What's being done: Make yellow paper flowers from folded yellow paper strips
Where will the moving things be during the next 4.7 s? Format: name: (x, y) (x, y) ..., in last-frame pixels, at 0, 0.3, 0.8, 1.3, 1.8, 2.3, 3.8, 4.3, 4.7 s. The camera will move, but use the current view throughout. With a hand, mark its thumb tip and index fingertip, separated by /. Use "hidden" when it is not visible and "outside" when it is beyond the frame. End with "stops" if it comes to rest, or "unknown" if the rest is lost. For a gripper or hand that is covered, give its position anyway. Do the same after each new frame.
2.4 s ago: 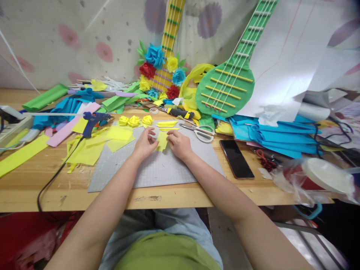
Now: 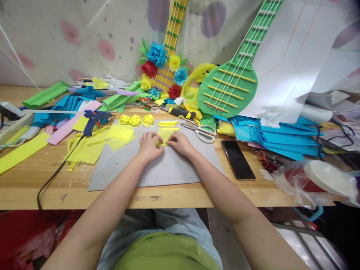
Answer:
left hand: (161, 147)/(162, 143) (161, 147)/(162, 143) (162, 147)/(163, 143) (164, 144)/(163, 143) (165, 145)/(163, 143) (164, 147)/(163, 142) (157, 146)/(161, 141) (157, 143)/(162, 132) (160, 143)/(162, 144)
right hand: (167, 142)/(168, 142) (166, 141)/(168, 142) (167, 141)/(168, 141) (168, 141)/(167, 141) (169, 141)/(167, 141) (175, 139)/(170, 136) (171, 140)/(174, 128) (173, 137)/(174, 126) (172, 138)/(167, 133)

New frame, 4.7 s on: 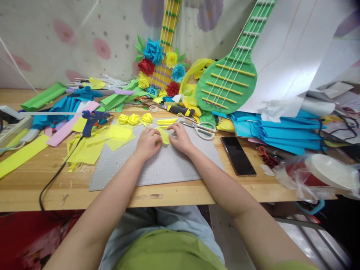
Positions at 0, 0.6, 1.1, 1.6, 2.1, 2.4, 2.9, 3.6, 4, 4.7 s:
left hand: (159, 142)/(162, 143) (162, 140)/(161, 141) (161, 140)/(160, 141) (161, 140)/(159, 141) (162, 140)/(162, 140) (165, 142)/(162, 139) (162, 140)/(161, 139) (147, 140)/(155, 131) (151, 143)/(156, 136) (158, 143)/(156, 137)

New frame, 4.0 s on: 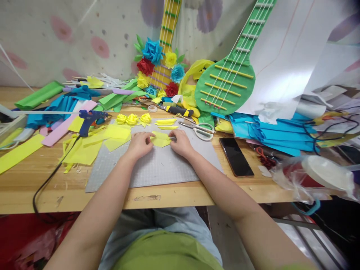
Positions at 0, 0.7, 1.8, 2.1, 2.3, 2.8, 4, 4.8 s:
small yellow paper square: (160, 140) (159, 141) (154, 133) (156, 134) (157, 135) (158, 137) (160, 136) (162, 136)
left hand: (150, 143)/(155, 137) (156, 144)/(154, 137) (152, 136)/(145, 132) (155, 139)/(149, 132) (155, 140)/(153, 130) (155, 142)/(156, 142) (159, 141)/(158, 141) (161, 142)/(159, 141)
right hand: (174, 142)/(168, 138) (169, 140)/(166, 139) (167, 141)/(161, 133) (164, 141)/(159, 140) (164, 141)/(162, 143) (163, 141)/(162, 136) (163, 140)/(163, 134) (168, 140)/(164, 133)

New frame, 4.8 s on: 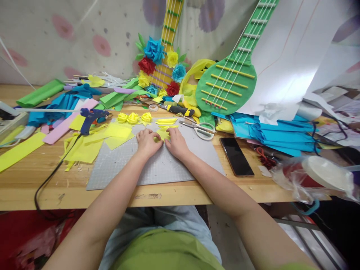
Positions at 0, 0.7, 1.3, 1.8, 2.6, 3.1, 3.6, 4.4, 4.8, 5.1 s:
left hand: (162, 141)/(160, 140) (152, 142)/(157, 137) (152, 143)/(156, 134) (154, 145)/(159, 138) (152, 143)/(159, 139) (158, 144)/(160, 141) (161, 142)/(159, 144) (158, 140)/(154, 142) stops
right hand: (168, 139)/(165, 132) (173, 140)/(167, 133) (171, 142)/(165, 133) (170, 141)/(161, 132) (159, 148)/(158, 139) (163, 143)/(159, 137) (169, 142)/(164, 132) (165, 141)/(162, 133) stops

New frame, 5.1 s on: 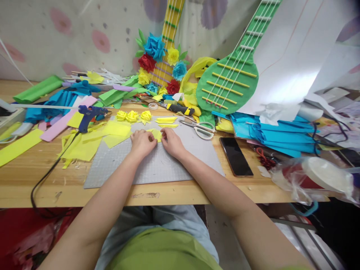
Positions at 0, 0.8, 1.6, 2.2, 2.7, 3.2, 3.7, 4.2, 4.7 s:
left hand: (156, 140)/(153, 141) (151, 141)/(157, 139) (143, 139)/(147, 137) (146, 137)/(148, 136) (143, 137)/(148, 135) (154, 140)/(152, 140) stops
right hand: (165, 139)/(160, 133) (165, 140)/(159, 134) (159, 144)/(155, 139) (158, 140)/(155, 139) (158, 141)/(154, 139) (166, 140)/(162, 134) stops

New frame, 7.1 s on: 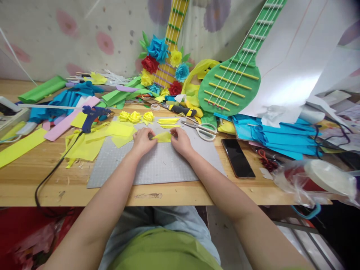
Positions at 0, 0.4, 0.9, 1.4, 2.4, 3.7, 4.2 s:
small yellow paper square: (163, 137) (164, 138) (166, 128) (166, 132) (162, 136) stops
left hand: (156, 139)/(154, 137) (158, 138)/(158, 136) (163, 131)/(159, 132) (155, 138)/(161, 127) (160, 139)/(161, 134) (160, 138)/(159, 139) (159, 139)/(159, 140)
right hand: (174, 138)/(170, 132) (174, 137)/(171, 130) (166, 135)/(171, 126) (172, 140)/(171, 127) stops

